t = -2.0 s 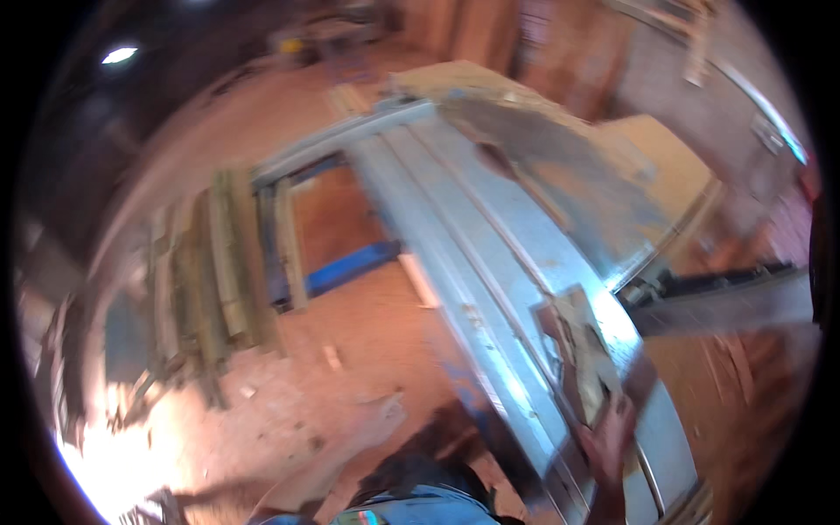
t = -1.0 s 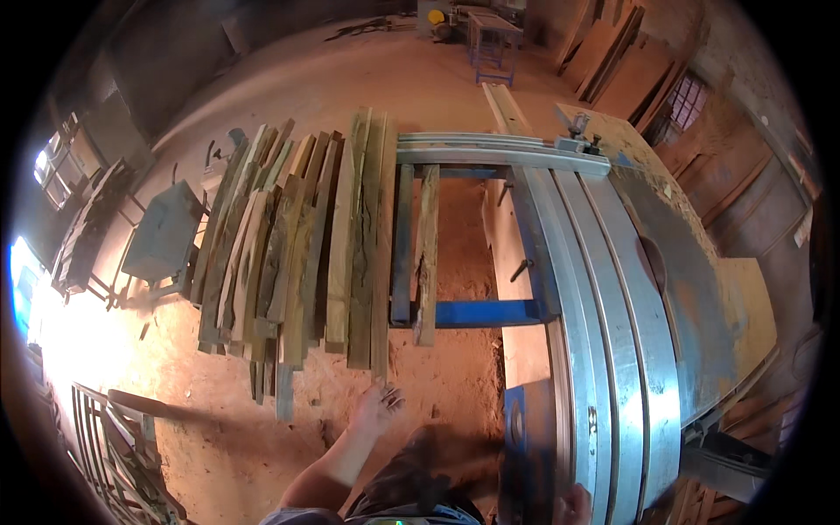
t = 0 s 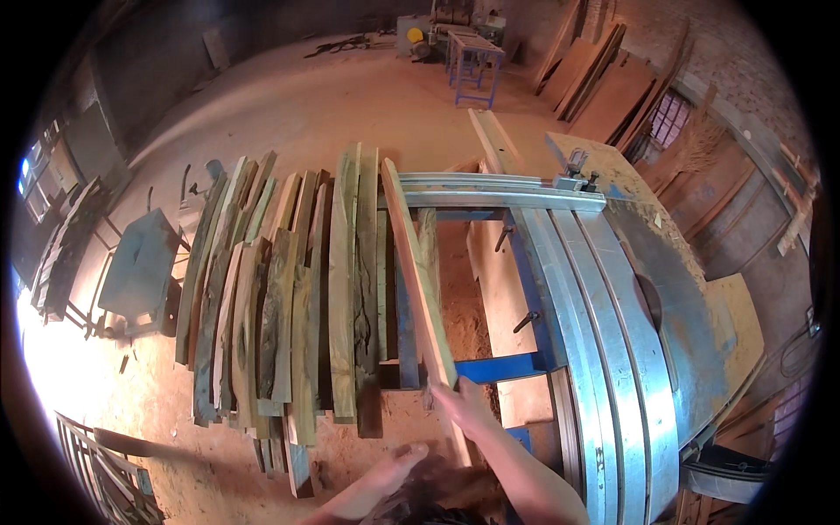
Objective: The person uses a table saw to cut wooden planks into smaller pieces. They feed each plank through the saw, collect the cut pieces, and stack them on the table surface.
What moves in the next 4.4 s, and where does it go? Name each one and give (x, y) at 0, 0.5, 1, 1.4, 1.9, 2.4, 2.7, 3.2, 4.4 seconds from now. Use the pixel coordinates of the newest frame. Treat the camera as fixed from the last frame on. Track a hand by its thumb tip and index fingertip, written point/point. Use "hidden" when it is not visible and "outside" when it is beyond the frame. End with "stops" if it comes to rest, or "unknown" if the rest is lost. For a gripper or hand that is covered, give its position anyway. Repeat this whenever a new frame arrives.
long wooden plank: (423, 295) (493, 343) (574, 418) (581, 443) (595, 433) (619, 431) (624, 417) (636, 420) (639, 405)
metal sliding saw table with crosscut fence: (617, 374) (617, 374) (617, 374) (617, 374) (617, 374) (617, 374) (617, 374) (617, 374) (600, 418)
left hand: (419, 446)/(433, 444) (470, 338)/(467, 333) (553, 410)/(558, 402) (564, 456)/(577, 432) (520, 482)/(534, 449) (491, 458)/(500, 428) (513, 458)/(512, 436) (526, 416)/(521, 394) (482, 397)/(459, 392)
right hand: (432, 389)/(437, 390) (560, 486)/(577, 467) (662, 453)/(684, 437) (610, 447)/(596, 444) (620, 430)/(607, 422) (631, 427)/(619, 427) (652, 420)/(637, 414) (630, 426)/(611, 417) (623, 411)/(615, 408)

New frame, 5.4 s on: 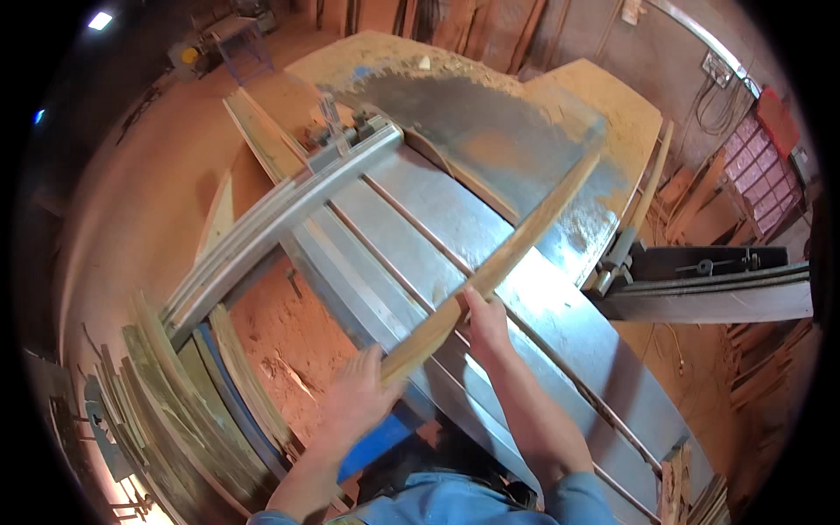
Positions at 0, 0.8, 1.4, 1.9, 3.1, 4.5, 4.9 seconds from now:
long wooden plank: (492, 273) (491, 220) (467, 220) (445, 196) (419, 161) (428, 155) (428, 145)
metal sliding saw table with crosscut fence: (505, 341) (516, 354) (504, 348) (502, 355) (509, 357) (480, 344) (474, 333)
left hand: (395, 375)/(374, 353) (375, 314)/(359, 293) (402, 279)/(387, 265) (387, 237)/(376, 219) (374, 213)/(344, 192) (360, 215)/(331, 186) (355, 211)/(328, 182)
right hand: (469, 287)/(464, 291) (457, 363)/(487, 334) (471, 377)/(497, 352) (487, 391)/(515, 359) (485, 402)/(514, 365) (473, 390)/(500, 355) (516, 328)/(527, 306)

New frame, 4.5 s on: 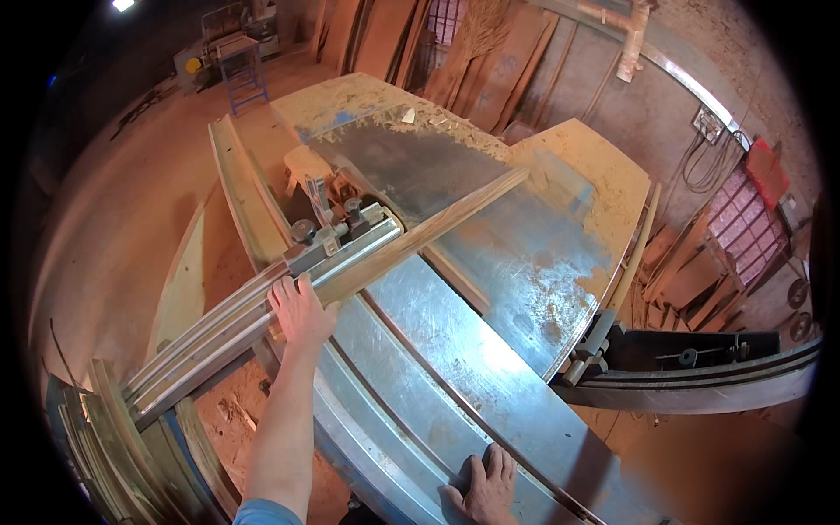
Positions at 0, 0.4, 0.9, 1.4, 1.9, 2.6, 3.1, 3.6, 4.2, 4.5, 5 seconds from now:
long wooden plank: (409, 244) (411, 231) (465, 207) (502, 235) (532, 344) (542, 365) (543, 403) (514, 427) (492, 422) (488, 428) (499, 479)
short cut wooden piece: hidden hidden (342, 269) (343, 274) (361, 394) (409, 463) (471, 461) (509, 447) stops
left hand: (334, 306)/(304, 274) (329, 299)/(301, 267) (318, 304)/(309, 270) (312, 302)/(312, 282) (339, 434)/(331, 413) (364, 502)/(355, 478) (425, 493)/(426, 470) (486, 498)/(493, 486) (457, 474)/(477, 473) (454, 472)/(482, 476) outside
right hand: (450, 487)/(477, 457) (493, 432)/(505, 409) (475, 232)/(467, 209) (508, 268)/(494, 258) (531, 422)/(554, 394) (529, 452)/(540, 442) (526, 490)/(515, 481) (498, 524)/(504, 501) (502, 511)/(496, 500) (502, 513)/(495, 501) outside/(485, 511)

